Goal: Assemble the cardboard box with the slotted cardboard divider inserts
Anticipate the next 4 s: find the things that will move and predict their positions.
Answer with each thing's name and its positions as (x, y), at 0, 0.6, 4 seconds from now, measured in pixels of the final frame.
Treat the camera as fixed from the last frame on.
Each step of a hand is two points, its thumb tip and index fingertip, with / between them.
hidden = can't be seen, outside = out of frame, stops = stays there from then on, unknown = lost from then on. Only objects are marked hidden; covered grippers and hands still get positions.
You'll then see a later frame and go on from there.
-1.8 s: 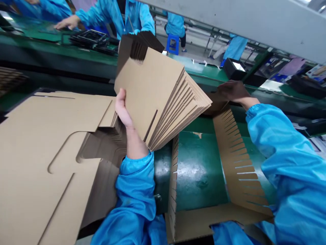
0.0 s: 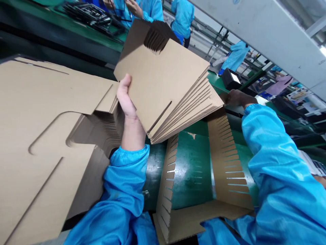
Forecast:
fanned stack of cardboard dividers: (162, 85) (162, 84) (148, 83)
notched cardboard divider: (220, 103) (221, 105) (185, 104)
left hand: (123, 72)/(135, 68) (126, 72)/(137, 74) (121, 71)/(142, 61)
right hand: (225, 104)/(226, 105) (226, 102)/(226, 103) (195, 110)/(188, 100)

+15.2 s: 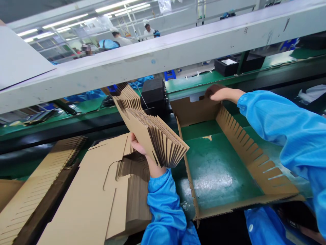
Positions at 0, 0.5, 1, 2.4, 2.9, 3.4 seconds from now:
fanned stack of cardboard dividers: hidden hidden (146, 128) (149, 125) (151, 119) (153, 117)
notched cardboard divider: (195, 110) (195, 112) (194, 111) hidden (204, 108) (205, 106)

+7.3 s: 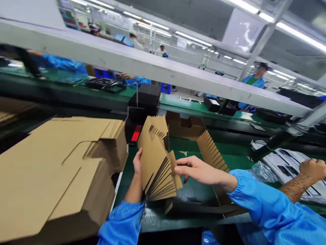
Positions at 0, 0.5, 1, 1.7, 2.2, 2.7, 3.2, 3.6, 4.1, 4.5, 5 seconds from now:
notched cardboard divider: hidden (172, 152) (188, 122) (198, 111) (197, 116) (196, 116) (195, 117) (194, 119) (192, 125) (191, 126) (187, 128)

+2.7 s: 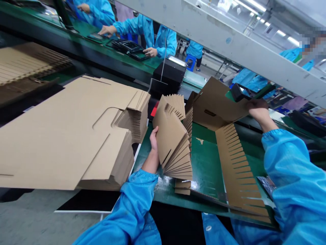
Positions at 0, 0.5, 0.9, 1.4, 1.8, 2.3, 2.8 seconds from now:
notched cardboard divider: (224, 103) (223, 104) (220, 106) (214, 113) (213, 114) (208, 114) (208, 115)
right hand: (248, 107)/(246, 106) (245, 106)/(243, 106) (243, 108)/(240, 107) (233, 112)/(231, 112) (233, 112)/(230, 110) (229, 114)/(227, 112) (224, 117)/(224, 109)

